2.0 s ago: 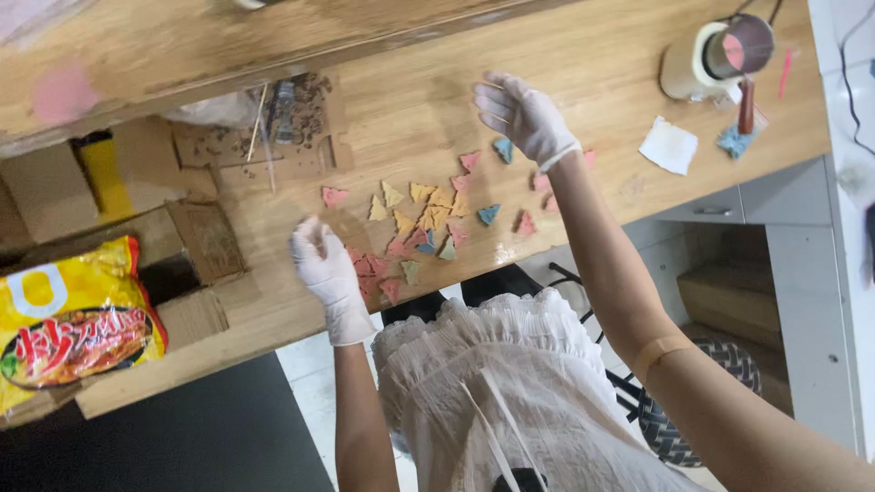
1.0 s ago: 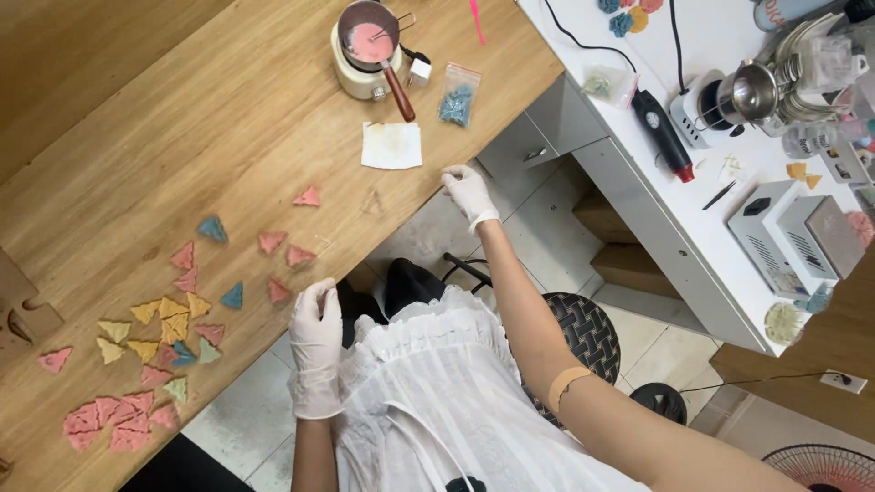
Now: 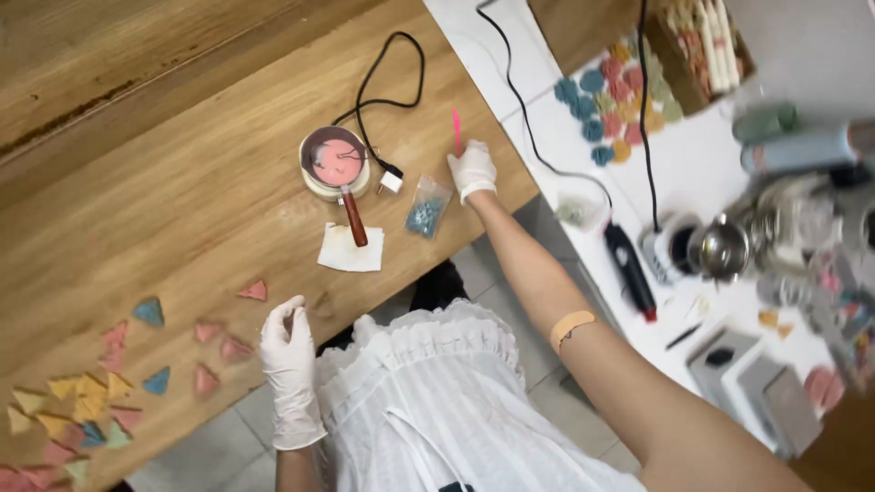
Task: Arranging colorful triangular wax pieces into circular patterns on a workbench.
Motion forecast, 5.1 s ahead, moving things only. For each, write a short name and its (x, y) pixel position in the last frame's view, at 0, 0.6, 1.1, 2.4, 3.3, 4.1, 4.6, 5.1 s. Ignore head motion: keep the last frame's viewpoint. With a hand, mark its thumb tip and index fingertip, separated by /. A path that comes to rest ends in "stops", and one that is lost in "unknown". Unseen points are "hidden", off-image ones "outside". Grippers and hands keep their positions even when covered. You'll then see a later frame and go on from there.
pink plastic spatula: (457, 131) (439, 126) (272, 216) hidden hidden hidden hidden hidden
white plug with black cord: (391, 180) (391, 180) hidden (352, 167) (484, 152) (511, 337) (473, 386) (414, 298)
left hand: (300, 311)/(299, 300) (325, 295)/(318, 287) (233, 308)/(221, 291) (221, 295)/(197, 286) (418, 235)/(415, 220) (450, 243)/(431, 199) (438, 257)/(383, 217) (329, 280)/(337, 270)
right hand: (450, 157)/(465, 152) (455, 143)/(452, 139) (261, 261)/(263, 260) (350, 188)/(351, 147) (483, 158)/(471, 113) (548, 328)/(501, 333) (469, 397)/(456, 392) (367, 349)/(369, 332)

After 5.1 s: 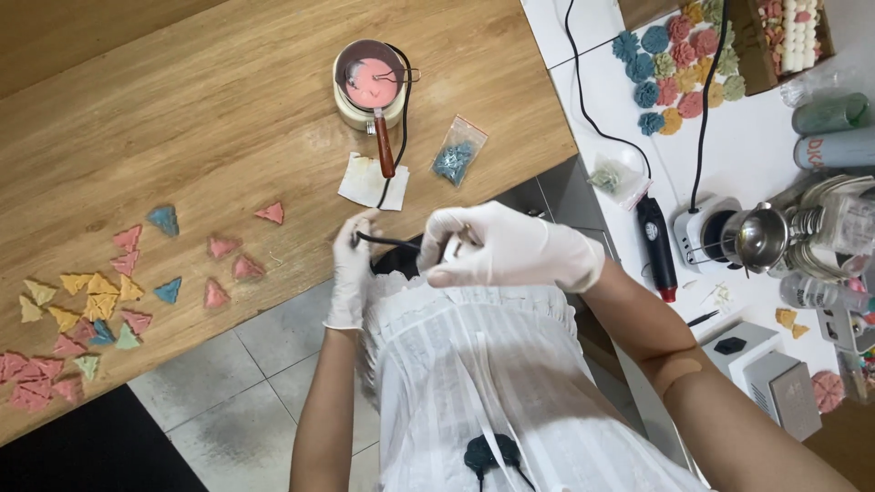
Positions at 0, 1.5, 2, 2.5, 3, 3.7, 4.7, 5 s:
cream wax melter with wooden-handled pot: (370, 83) (370, 83) (370, 83) (338, 136) (436, 34) outside outside outside
white plug with black cord: (457, 249) (413, 197) (341, 170) (319, 185) (423, 95) (472, 23) stops
small bag of blue wax bits: (458, 152) (458, 152) (458, 152) (458, 152) (458, 152) (458, 152) (489, 125) (500, 164)
left hand: (370, 224)/(378, 215) (333, 177)/(344, 182) (344, 176)/(329, 167) (289, 131)/(308, 134) (398, 40)/(413, 48) outside (244, 293)/(265, 278) (242, 316)/(267, 305)
right hand: (431, 281)/(431, 267) (412, 175)/(410, 182) (364, 178)/(352, 172) (405, 135)/(401, 146) (476, 27)/(469, 45) (583, 16)/(553, 30) (517, 124)/(513, 121) (519, 174)/(520, 169)

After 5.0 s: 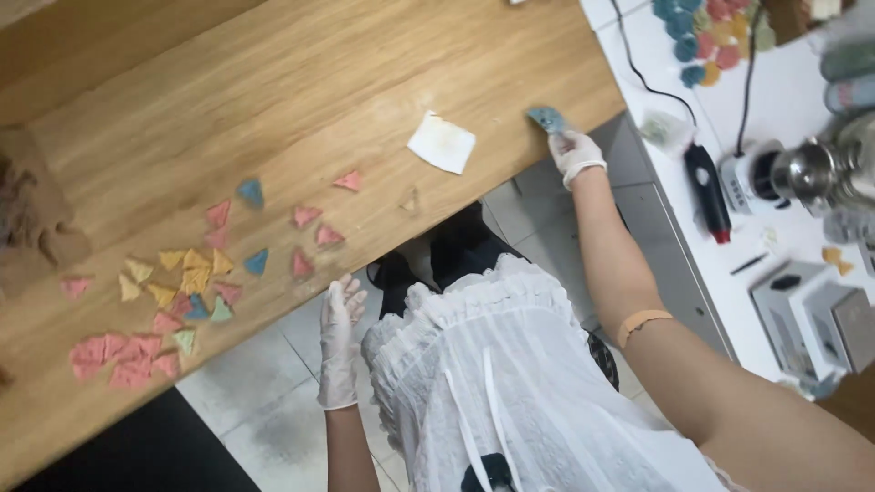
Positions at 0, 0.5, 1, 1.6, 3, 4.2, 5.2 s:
small bag of blue wax bits: (550, 122) (623, 92) (661, 88) stops
white folded tissue: (442, 142) (442, 142) (442, 142) (435, 138) (462, 130) stops
left hand: (335, 286)/(351, 277) (399, 239)/(407, 234) (434, 215)/(435, 211) (371, 291)/(372, 281) (136, 356)/(118, 340) (168, 390)/(113, 386) (147, 349)/(99, 328)
right hand: (567, 130)/(567, 125) (646, 107)/(647, 104) (591, 79)/(589, 75) (438, 158)/(433, 146) (332, 244)/(317, 218) (87, 276)/(90, 251) (158, 332)/(138, 304)

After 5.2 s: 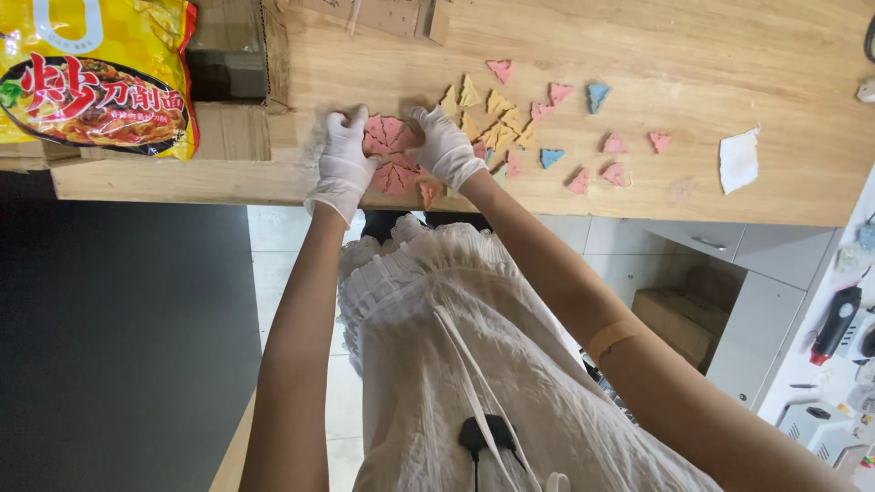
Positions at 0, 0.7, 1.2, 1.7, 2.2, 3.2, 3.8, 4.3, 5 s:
semicircle of pink wax triangles: (387, 135) (388, 99) (390, 92) (390, 83) (393, 82) (387, 82) (386, 76) (367, 66) (365, 71)
left hand: (381, 161)/(363, 105) (380, 87)/(364, 73) (368, 99)/(372, 66) (367, 97)/(372, 61) (361, 90)/(376, 59) (372, 99)/(379, 62) (385, 100)/(377, 52) (366, 91)/(358, 44) (359, 107)/(340, 40)
right hand: (409, 153)/(412, 111) (402, 134)/(406, 85) (406, 114)/(410, 77) (409, 106)/(422, 61) (409, 104)/(415, 70) (400, 100)/(404, 63) (397, 101)/(406, 61) (379, 89)/(387, 47) (399, 91)/(407, 42)

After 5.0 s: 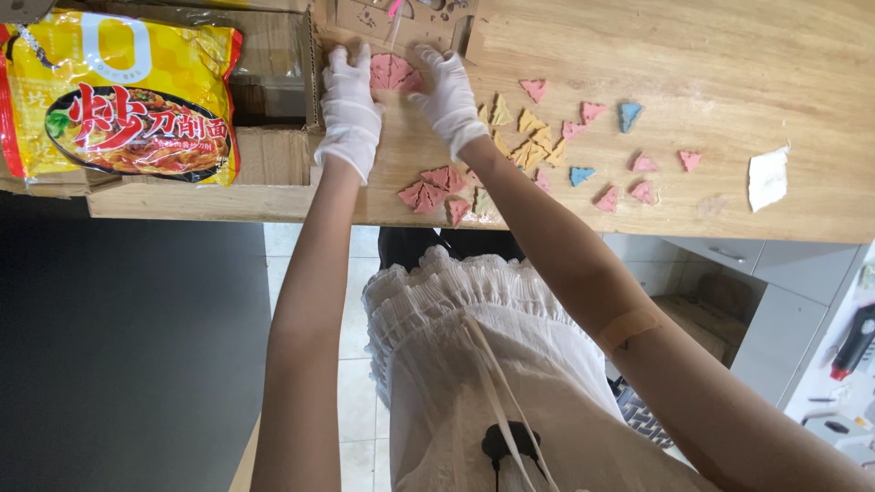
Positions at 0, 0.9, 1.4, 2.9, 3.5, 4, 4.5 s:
semicircle of pink wax triangles: (431, 189) (422, 189) (415, 183) (378, 131) (379, 115) stops
pink wax triangle: (457, 209) (457, 209) (457, 209) (457, 209) (457, 209) (471, 223) (627, 172)
left hand: (377, 110)/(359, 39) (423, 217)/(409, 171) (419, 206)/(391, 162) (377, 156)/(334, 111) (383, 169)/(348, 134) (448, 217)/(471, 176) (460, 201)/(467, 177)
right hand: (418, 92)/(428, 42) (447, 209)/(424, 157) (435, 196)/(425, 159) (390, 142)/(408, 115) (464, 146)/(473, 127) (461, 236)/(453, 219) (604, 171)/(618, 158)

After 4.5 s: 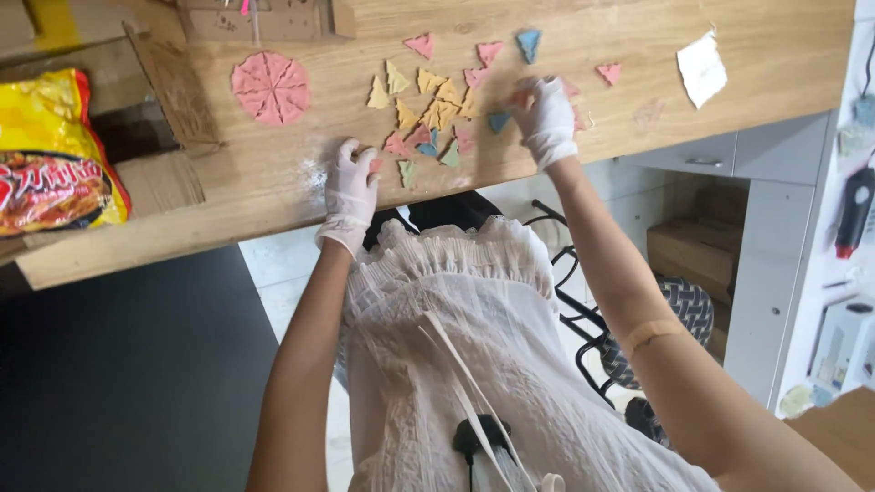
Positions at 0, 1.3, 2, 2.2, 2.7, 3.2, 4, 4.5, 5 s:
pink wax triangle: (520, 100) (491, 107) stops
pink wax triangle: (373, 165) (287, 209) (294, 200) (294, 204) (285, 214) (290, 212) (289, 221) (273, 218) (281, 212)
pink wax triangle: (396, 144) (319, 178) (302, 196) (303, 201) (297, 210) (302, 211) (303, 218) (292, 216) (299, 215)
pink wax triangle: (463, 138) (463, 138) (460, 144) (474, 147) (346, 184) (320, 199) (312, 211) stops
pink wax triangle: (420, 45) (420, 45) (420, 45) (420, 45) (420, 45) (420, 45) (372, 89) (318, 194) (317, 198)
left hand: (375, 179)/(372, 152) (299, 219)/(285, 192) (304, 213)/(293, 185) (302, 216)/(296, 188) (284, 224)/(290, 200) (303, 230)/(293, 190) (300, 238)/(289, 199) (306, 243)/(241, 211) (314, 227)/(252, 197)
right hand: (507, 107)/(517, 90) (315, 183)/(331, 177) (450, 156)/(460, 134) (457, 160)/(469, 144) (348, 195)/(345, 186) (320, 200)/(322, 188) (363, 90)/(374, 85) (323, 200)/(313, 182) (327, 209)/(319, 188)

